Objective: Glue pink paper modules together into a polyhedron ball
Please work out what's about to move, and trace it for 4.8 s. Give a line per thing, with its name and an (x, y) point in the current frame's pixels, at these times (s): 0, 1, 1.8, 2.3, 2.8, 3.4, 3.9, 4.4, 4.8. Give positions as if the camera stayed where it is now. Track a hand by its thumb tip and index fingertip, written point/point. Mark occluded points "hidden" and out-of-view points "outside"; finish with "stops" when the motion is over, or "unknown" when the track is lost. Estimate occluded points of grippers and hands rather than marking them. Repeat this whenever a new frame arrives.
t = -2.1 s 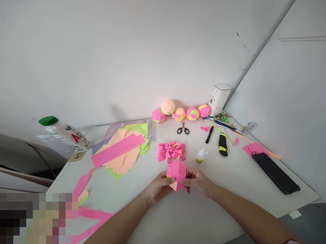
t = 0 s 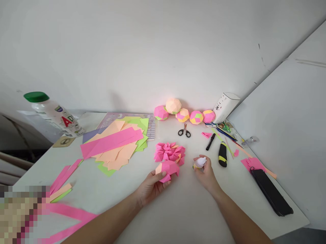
small glue bottle with yellow label: (200, 163) (188, 183) (189, 179) (190, 181) (190, 181) (191, 181) (191, 180) (191, 176) (190, 174)
right hand: (195, 167)/(199, 157) (186, 188)/(188, 181) (187, 182)/(190, 177) (187, 184)/(192, 178) (189, 182)/(193, 179) (189, 182)/(194, 178) (190, 182)/(194, 178) (189, 178)/(193, 174) (190, 176)/(191, 170)

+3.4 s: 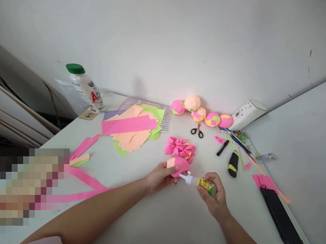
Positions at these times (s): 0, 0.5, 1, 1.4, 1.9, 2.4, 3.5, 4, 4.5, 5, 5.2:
small glue bottle with yellow label: (202, 184) (202, 183) (202, 179) (202, 177) (200, 176) (200, 175) (199, 173) (198, 171) (195, 175) (199, 171) (198, 171)
right hand: (200, 185)/(204, 182) (200, 184)/(205, 182) (200, 180)/(204, 177) (201, 179)/(201, 172) (199, 181)/(199, 171) (199, 179)/(200, 170) (200, 178)/(199, 168) (199, 176)/(199, 167) (196, 179)/(196, 170) (199, 177)/(200, 168) (198, 177)/(199, 168)

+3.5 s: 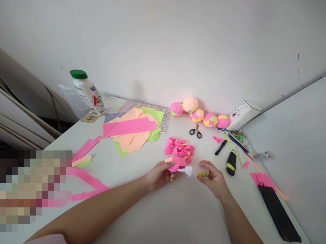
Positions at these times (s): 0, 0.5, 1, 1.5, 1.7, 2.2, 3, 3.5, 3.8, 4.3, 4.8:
small glue bottle with yellow label: (197, 171) (197, 170) (194, 173) (197, 170) (197, 170) (197, 169) (210, 161) stops
right hand: (198, 176)/(198, 166) (197, 174)/(197, 165) (194, 177)/(194, 168) (197, 175)/(198, 166) (197, 175)/(198, 166) (197, 173)/(198, 166) (212, 167)/(206, 163) (203, 162)/(210, 157) (212, 171)/(215, 164) (192, 165)/(188, 154) (190, 167)/(185, 160)

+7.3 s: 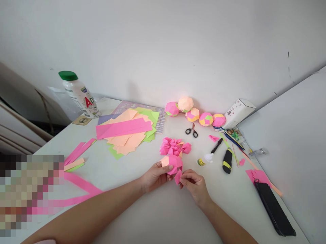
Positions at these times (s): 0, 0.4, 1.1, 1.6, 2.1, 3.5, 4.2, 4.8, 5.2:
left hand: (173, 166)/(174, 169) (173, 166)/(175, 168) (174, 166)/(176, 169) (175, 168)/(174, 172) (175, 169)/(177, 172) (177, 172)/(178, 174) (178, 174)/(179, 176) stops

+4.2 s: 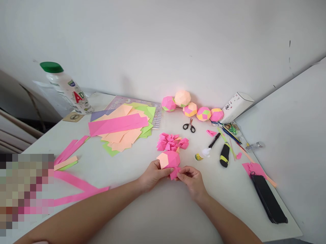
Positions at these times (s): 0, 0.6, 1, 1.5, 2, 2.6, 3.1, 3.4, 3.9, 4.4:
small glue bottle with yellow label: (203, 154) (203, 154) (203, 154) (203, 154) (203, 154) (203, 154) (201, 153) (192, 169) (190, 175) (192, 171)
left hand: (175, 169)/(176, 171) (173, 170)/(175, 170) (174, 171)/(176, 170) (176, 176)/(177, 175) (178, 175)/(179, 177) (172, 166)/(174, 166) (173, 167)/(175, 165) (172, 164)/(174, 163) (170, 164)/(172, 164) (171, 163)/(172, 165)
right hand: (178, 173)/(180, 174) (177, 174)/(177, 172) (178, 173)/(177, 175) (178, 173)/(177, 175) (178, 172)/(176, 178) (208, 160)/(211, 157) (196, 156)/(200, 149) (188, 173)/(190, 164) (187, 178)/(186, 171) (189, 171)/(190, 168)

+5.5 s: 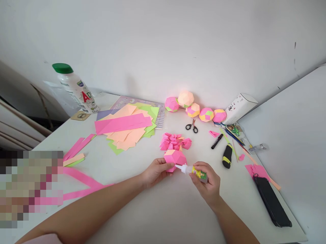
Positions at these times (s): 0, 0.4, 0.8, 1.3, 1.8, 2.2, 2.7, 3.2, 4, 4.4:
small glue bottle with yellow label: (195, 173) (194, 175) (191, 178) (191, 178) (190, 179) (190, 180) (196, 173) (197, 169) stops
right hand: (192, 173)/(194, 170) (192, 175)/(193, 173) (190, 180)/(190, 178) (190, 180)/(188, 183) (190, 182)/(186, 185) (191, 184)/(187, 188) (194, 176)/(196, 170) (193, 171)/(196, 165) (197, 164)/(198, 164) (197, 163)/(198, 164)

